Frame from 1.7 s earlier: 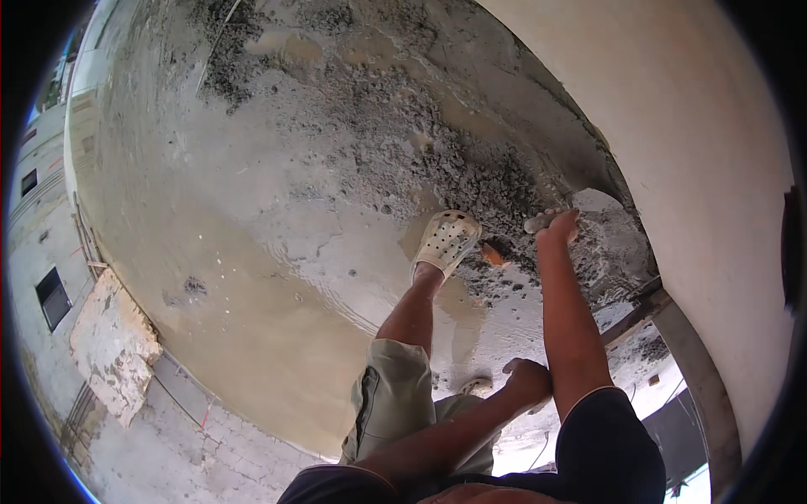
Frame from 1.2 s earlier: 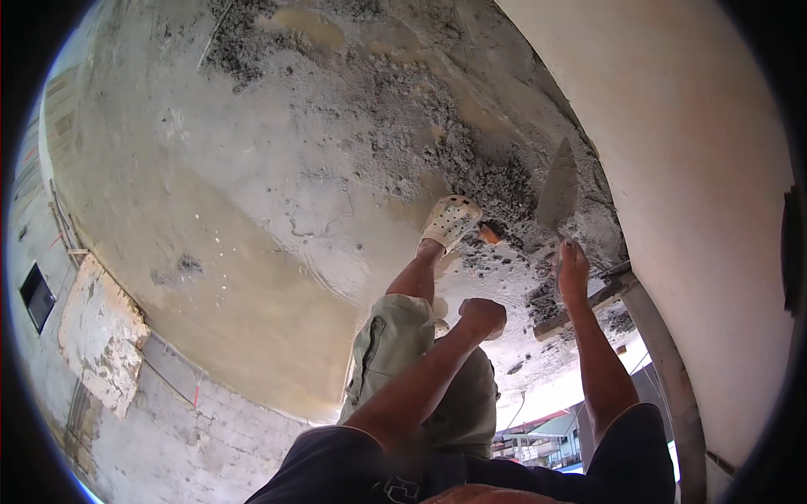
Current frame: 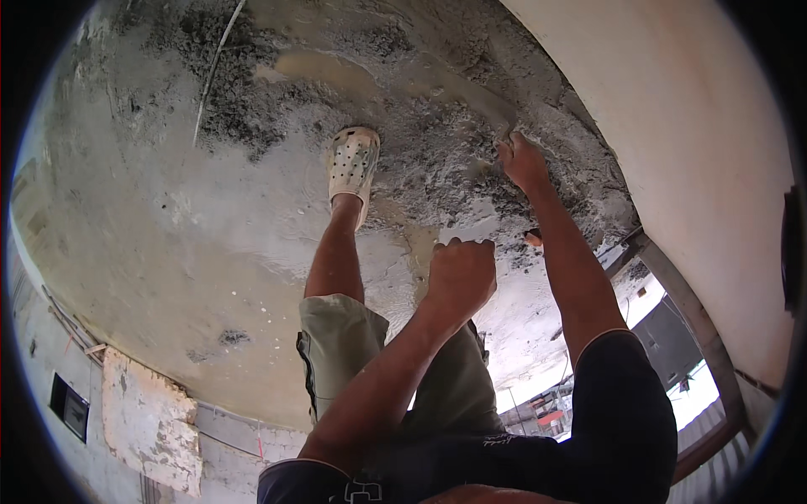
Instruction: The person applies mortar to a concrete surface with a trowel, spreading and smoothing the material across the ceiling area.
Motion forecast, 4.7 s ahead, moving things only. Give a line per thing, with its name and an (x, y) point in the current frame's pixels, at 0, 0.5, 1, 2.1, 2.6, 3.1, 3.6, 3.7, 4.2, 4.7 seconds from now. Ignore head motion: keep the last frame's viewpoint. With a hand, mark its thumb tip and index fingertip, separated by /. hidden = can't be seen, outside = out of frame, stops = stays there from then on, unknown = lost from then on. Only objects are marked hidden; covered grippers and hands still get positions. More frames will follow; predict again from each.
pointed steel trowel with yellow-tipped handle: (497, 111) outside outside (519, 78) (513, 102) (448, 44) outside outside outside outside
left hand: (488, 257)/(478, 259) (483, 224)/(477, 231) (484, 232)/(480, 237) (498, 267)/(492, 272) (505, 264)/(500, 267) (510, 243)/(507, 245) (510, 214)/(510, 216) (503, 204)/(504, 207) (500, 191)/(499, 195) (525, 219)/(511, 222)
right hand: (503, 143)/(515, 135) outside (430, 12)/(450, 9) (522, 109)/(532, 113) (519, 138)/(533, 133) (467, 59)/(481, 52) outside outside outside (389, 9)/(409, 10)

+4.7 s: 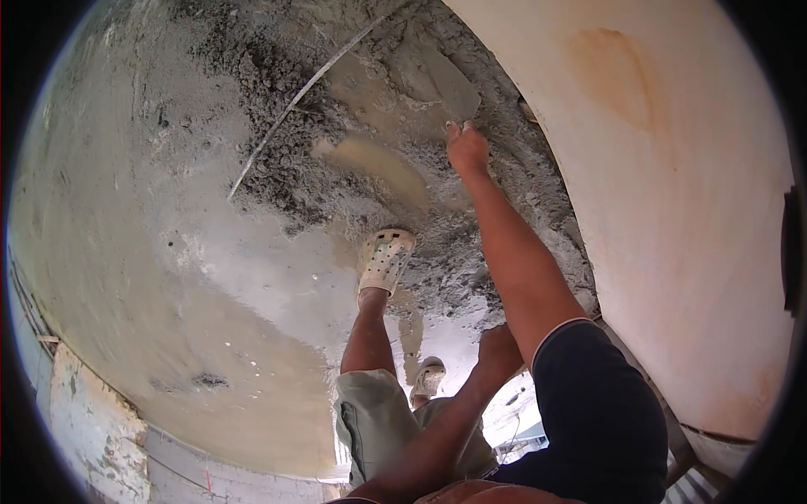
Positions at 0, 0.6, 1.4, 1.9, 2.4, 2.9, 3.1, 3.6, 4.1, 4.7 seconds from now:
pointed steel trowel with yellow-tipped handle: (455, 93) (525, 190) (530, 265) (507, 225) (451, 121) (442, 57) (456, 166) (517, 187) (530, 168) (530, 150)
left hand: (532, 341)/(521, 341) (507, 368)/(501, 371) (502, 365)/(497, 366) (504, 359)/(501, 359) (514, 351)/(511, 351) (516, 349)/(514, 348) (507, 360)/(505, 360) (491, 374)/(486, 376) (504, 376)/(500, 377) (510, 374)/(506, 375)
right hand: (449, 126)/(463, 129) (523, 224)/(530, 224) (510, 273)/(509, 279) (492, 244)/(490, 252) (454, 141)/(454, 154) (440, 116)/(446, 104) (490, 219)/(501, 203) (517, 221)/(527, 216) (526, 194)/(535, 191) (522, 178)/(534, 175)

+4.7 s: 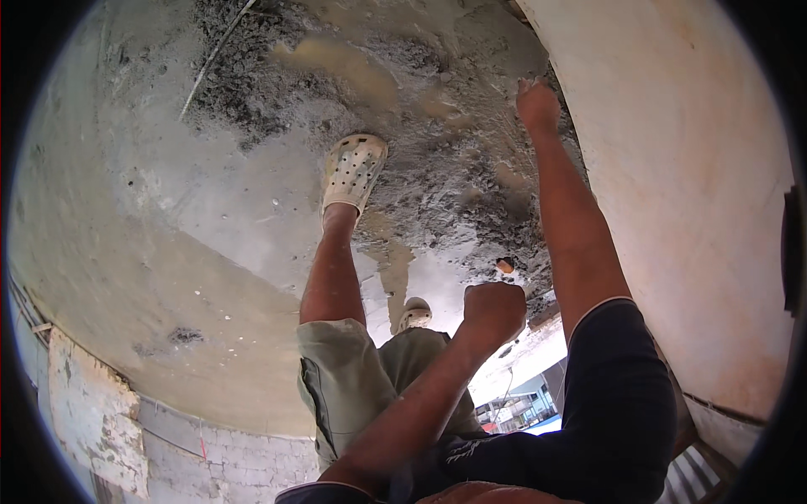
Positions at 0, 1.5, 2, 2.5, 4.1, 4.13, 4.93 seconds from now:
pointed steel trowel with yellow-tipped handle: (525, 57) (507, 59) (539, 97) (526, 179) (551, 135) (560, 140) (536, 249)
left hand: (506, 310)/(501, 312) (513, 307)/(506, 309) (504, 313)/(500, 315) (501, 306)/(492, 310) (491, 323)/(486, 323) (491, 323)/(486, 323) (476, 313)/(466, 312)
right hand: (515, 85)/(530, 85) (506, 88)/(521, 88) (524, 125)/(536, 129) (503, 206)/(499, 209) (531, 163)/(545, 163) (538, 165)/(551, 167) (527, 267)/(521, 270)

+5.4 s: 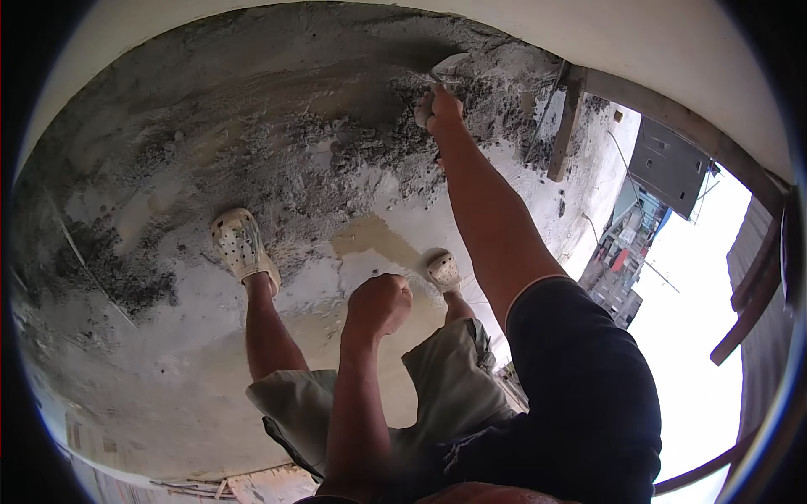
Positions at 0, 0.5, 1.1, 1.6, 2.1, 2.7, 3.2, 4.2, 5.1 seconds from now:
pointed steel trowel with yellow-tipped handle: (444, 69) (292, 46) (278, 80) (411, 109) (475, 83) (425, 89) (473, 200) (504, 144) (517, 84)
left hand: (402, 292)/(397, 295) (410, 294)/(404, 279) (417, 289)/(418, 290) (416, 284)/(411, 287) (418, 288)/(412, 291) (406, 281)/(401, 286) (466, 290)/(452, 280) (491, 182)/(473, 186) (527, 97)/(514, 85)
right hand: (435, 87)/(430, 91) (273, 80)/(280, 81) (316, 111)/(328, 96) (435, 145)/(447, 142) (477, 97)/(471, 97) (418, 137)/(410, 136) (497, 277)/(495, 262) (502, 340)/(507, 322) (499, 342)/(496, 330)

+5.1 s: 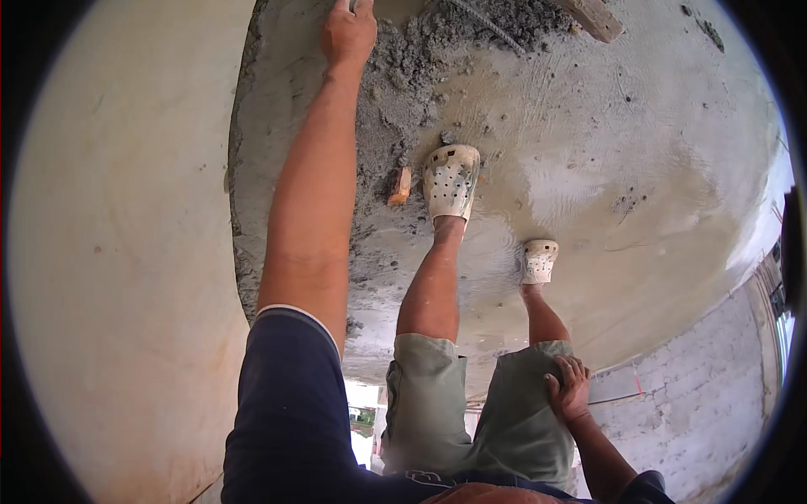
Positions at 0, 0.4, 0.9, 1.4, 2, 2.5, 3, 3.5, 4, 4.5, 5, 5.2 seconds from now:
pointed steel trowel with yellow-tipped handle: (306, 66) (303, 10) (283, 63) (298, 36) (265, 85) (282, 8) (327, 9) (283, 53) (279, 96) (259, 172) (264, 84) (258, 147)
left hand: outside/(353, 2) (320, 22)/(306, 31) (305, 115)/(307, 123) (301, 82)/(290, 86) (289, 130)/(288, 138) (302, 32)/(303, 43) (337, 47)/(335, 58) (309, 84)/(320, 91) (291, 145)/(286, 146) (289, 205)/(294, 207) (287, 123)/(286, 125) (285, 187)/(291, 190)
right hand: (549, 377)/(558, 358) (551, 374)/(560, 355) (557, 372)/(565, 353) (558, 371)/(566, 353) (556, 371)/(565, 353) (556, 370)/(564, 351) (556, 369)/(565, 350) (553, 370)/(562, 351) (555, 364)/(563, 344) stops

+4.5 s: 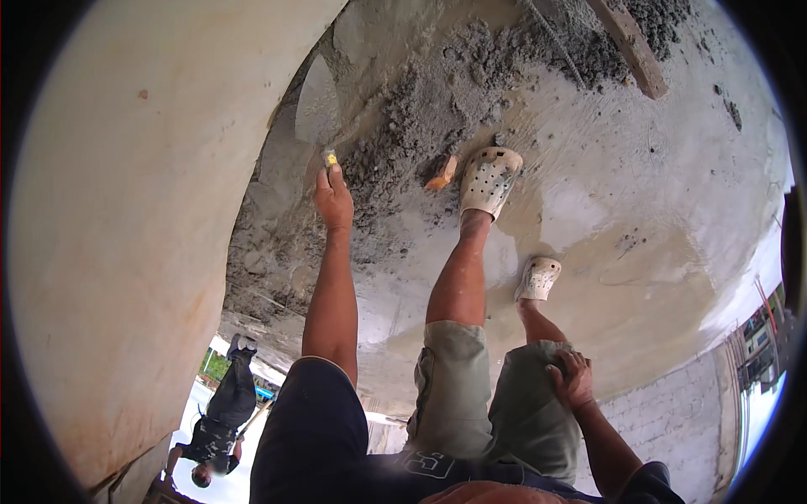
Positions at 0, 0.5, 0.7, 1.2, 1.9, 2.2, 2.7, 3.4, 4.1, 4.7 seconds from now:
pointed steel trowel with yellow-tipped handle: (318, 116) (356, 35) (324, 92) (429, 254) (430, 71) (404, 57) (449, 2) (349, 88) (335, 150) (296, 155)
left hand: (338, 157)/(338, 163) (366, 78)/(357, 82) (339, 139)/(340, 145) (431, 339)/(432, 302) (491, 230)/(474, 213) (504, 233)/(494, 211) (490, 232)/(494, 214) (489, 243)/(501, 234) (467, 242)/(490, 230) (419, 259)/(446, 234)
right hand: (550, 369)/(561, 352) (552, 368)/(562, 351) (552, 367)/(561, 350) (502, 341)/(501, 312) (497, 87)/(504, 64) (449, 48)/(451, 26) (490, 29)/(505, 18) (362, 86)/(370, 66) (359, 142)/(354, 126) (310, 151)/(307, 136)

